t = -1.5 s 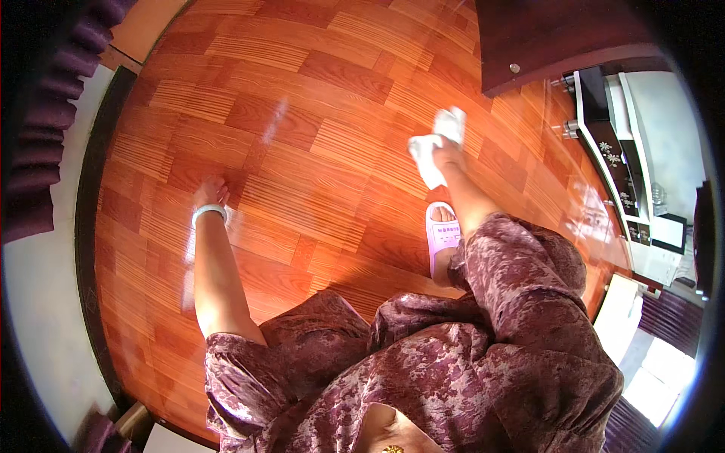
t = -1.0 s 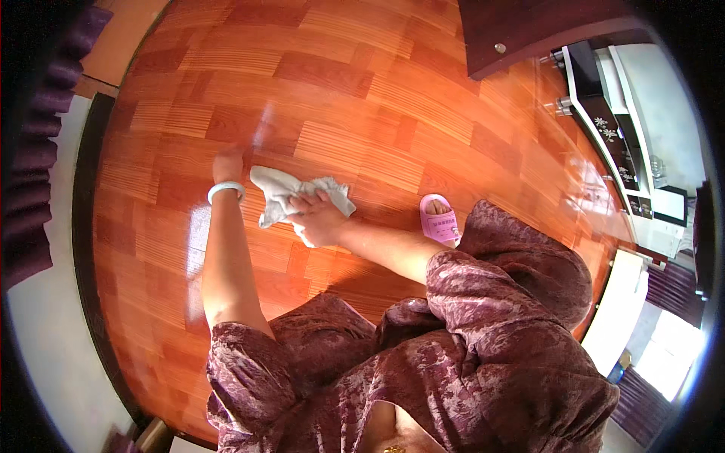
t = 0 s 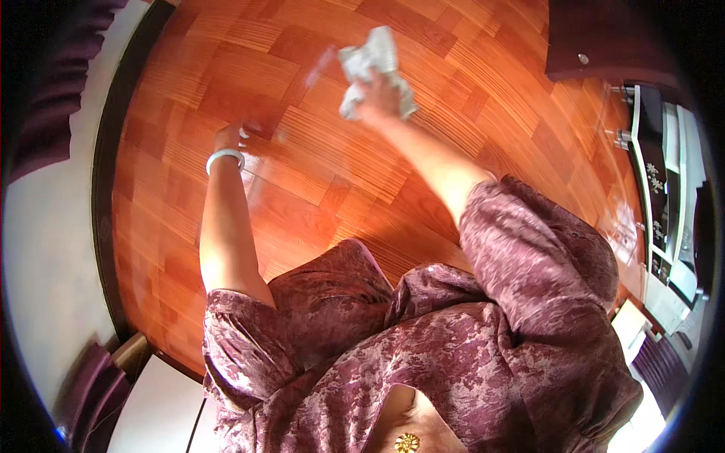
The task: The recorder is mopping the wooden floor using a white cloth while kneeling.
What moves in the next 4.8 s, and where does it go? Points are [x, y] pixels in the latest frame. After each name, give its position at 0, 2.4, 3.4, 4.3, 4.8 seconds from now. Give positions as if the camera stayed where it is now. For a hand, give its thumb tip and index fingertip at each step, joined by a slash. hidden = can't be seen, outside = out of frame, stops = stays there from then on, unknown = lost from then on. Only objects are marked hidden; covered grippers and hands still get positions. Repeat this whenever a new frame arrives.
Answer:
white cloth: [375, 71] [520, 174] [552, 212] [473, 200] [535, 291]
left hand: [239, 126]/[242, 132] [211, 163]/[211, 170] [411, 197]/[373, 152] [409, 203]/[369, 167] [416, 202]/[373, 157]
right hand: [350, 109]/[352, 86] [512, 186]/[514, 168] [541, 215]/[547, 211] [468, 216]/[468, 206] [531, 284]/[537, 289]

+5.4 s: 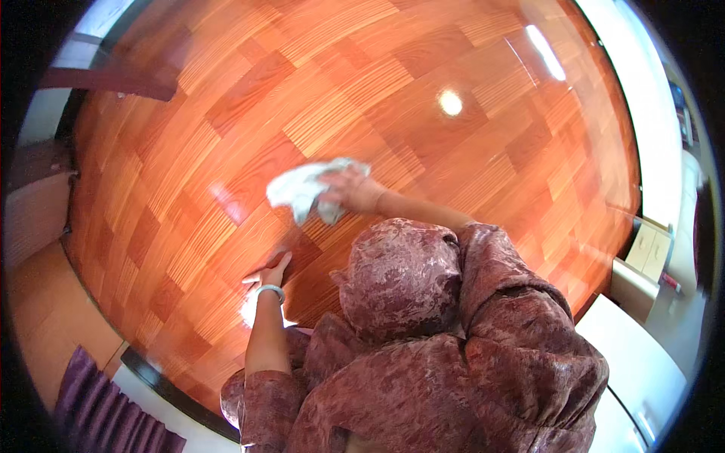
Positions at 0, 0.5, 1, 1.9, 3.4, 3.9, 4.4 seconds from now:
white cloth: [314, 187] [509, 217] [396, 150] [513, 238] [357, 48] [509, 270] [502, 198]
left hand: [290, 255]/[240, 282] [275, 252]/[268, 266] [259, 260]/[231, 289] [289, 258]/[241, 285] [299, 251]/[246, 276] [295, 246]/[249, 273] [262, 247]/[228, 265]
right hand: [342, 202]/[325, 196] [495, 217]/[508, 216] [364, 179]/[369, 160] [508, 230]/[515, 232] [340, 71]/[349, 56] [514, 262]/[513, 254] [488, 176]/[490, 176]

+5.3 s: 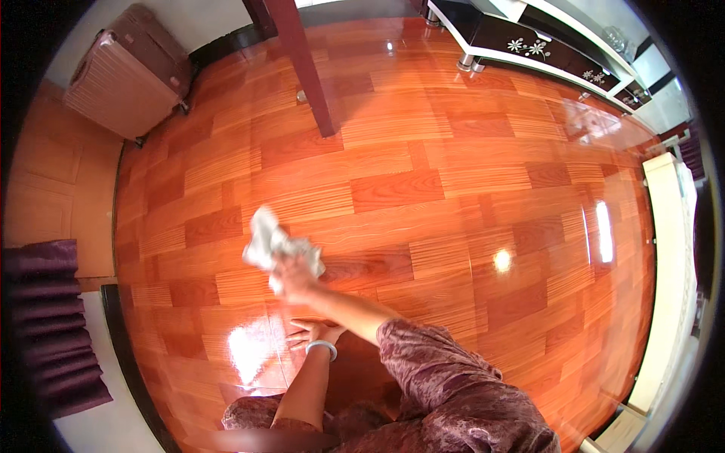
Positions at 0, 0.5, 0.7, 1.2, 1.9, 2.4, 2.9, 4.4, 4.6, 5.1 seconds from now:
white cloth: [279, 249] [347, 185] [492, 196] [486, 215] [476, 244] [516, 389] [510, 410] [540, 235] [544, 240] [542, 246]
right hand: [279, 295]/[269, 270] [356, 209]/[351, 196] [481, 213]/[490, 198] [487, 398]/[495, 392] [443, 258]/[460, 240] [498, 383]/[505, 384] [516, 389]/[513, 395] [515, 243]/[529, 234] [518, 249]/[533, 240] [516, 248]/[535, 246]

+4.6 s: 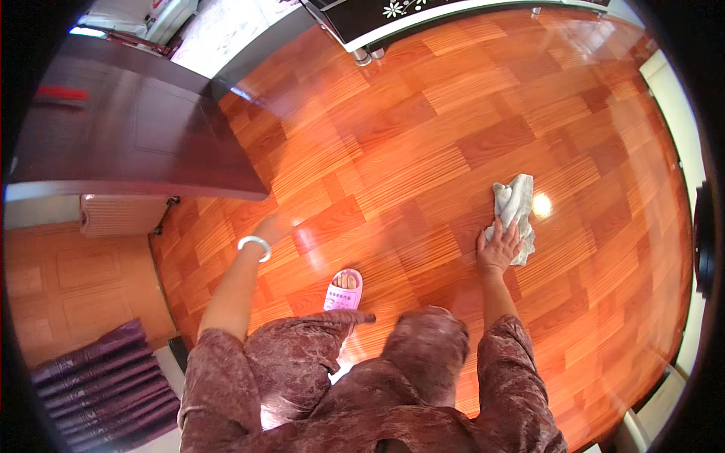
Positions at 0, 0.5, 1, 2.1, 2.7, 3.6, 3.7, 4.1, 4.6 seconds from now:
white cloth: [513, 215] [513, 222] [401, 182] [332, 127] [529, 129] [307, 161] [326, 131] [520, 151] [368, 150]
left hand: [295, 230]/[288, 216] [347, 175]/[295, 179] [359, 180]/[308, 182] [354, 189]/[302, 188] [359, 185]/[304, 186] [369, 195]/[318, 191] [363, 185]/[310, 186] [357, 185]/[304, 185] [352, 190]/[300, 188]
right hand: [483, 233]/[499, 219] [482, 232]/[506, 224] [392, 222]/[393, 201] [321, 148]/[318, 136] [518, 130]/[533, 128] [322, 175]/[313, 162] [340, 142]/[335, 131] [506, 159]/[525, 153] [355, 185]/[359, 167]

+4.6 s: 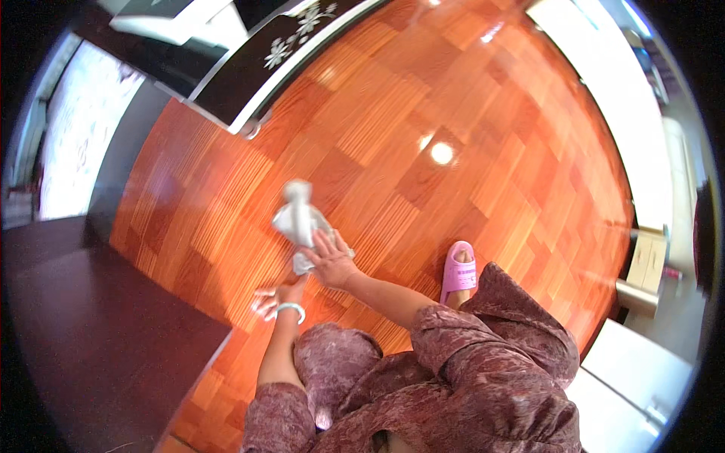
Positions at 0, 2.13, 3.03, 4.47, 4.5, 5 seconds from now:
white cloth: [304, 225] [528, 155] [346, 74] [436, 86] [452, 88] [526, 286]
left hand: [307, 272]/[254, 296] [345, 186]/[277, 196] [349, 191]/[283, 196] [335, 183]/[273, 192] [335, 184]/[274, 190] [330, 186]/[268, 190]
right hand: [311, 270]/[304, 249] [510, 132]/[518, 153] [362, 93]/[358, 77] [430, 114]/[437, 105] [446, 111]/[454, 107] [532, 272]/[535, 284]

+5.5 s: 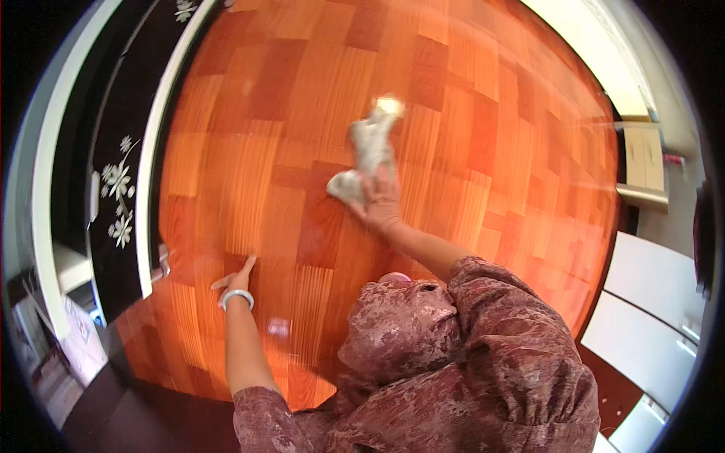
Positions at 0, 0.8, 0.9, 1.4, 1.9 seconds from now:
white cloth: [369, 154] [232, 284] [237, 275] [243, 247] [290, 341]
left hand: [217, 302]/[225, 278] [260, 359]/[251, 358] [269, 360]/[259, 359] [286, 351]/[272, 346] [227, 420]/[205, 416]
right hand: [354, 199]/[362, 174] [219, 257]/[219, 275] [241, 238]/[252, 237] [237, 236]/[218, 209] [318, 346]/[308, 361]

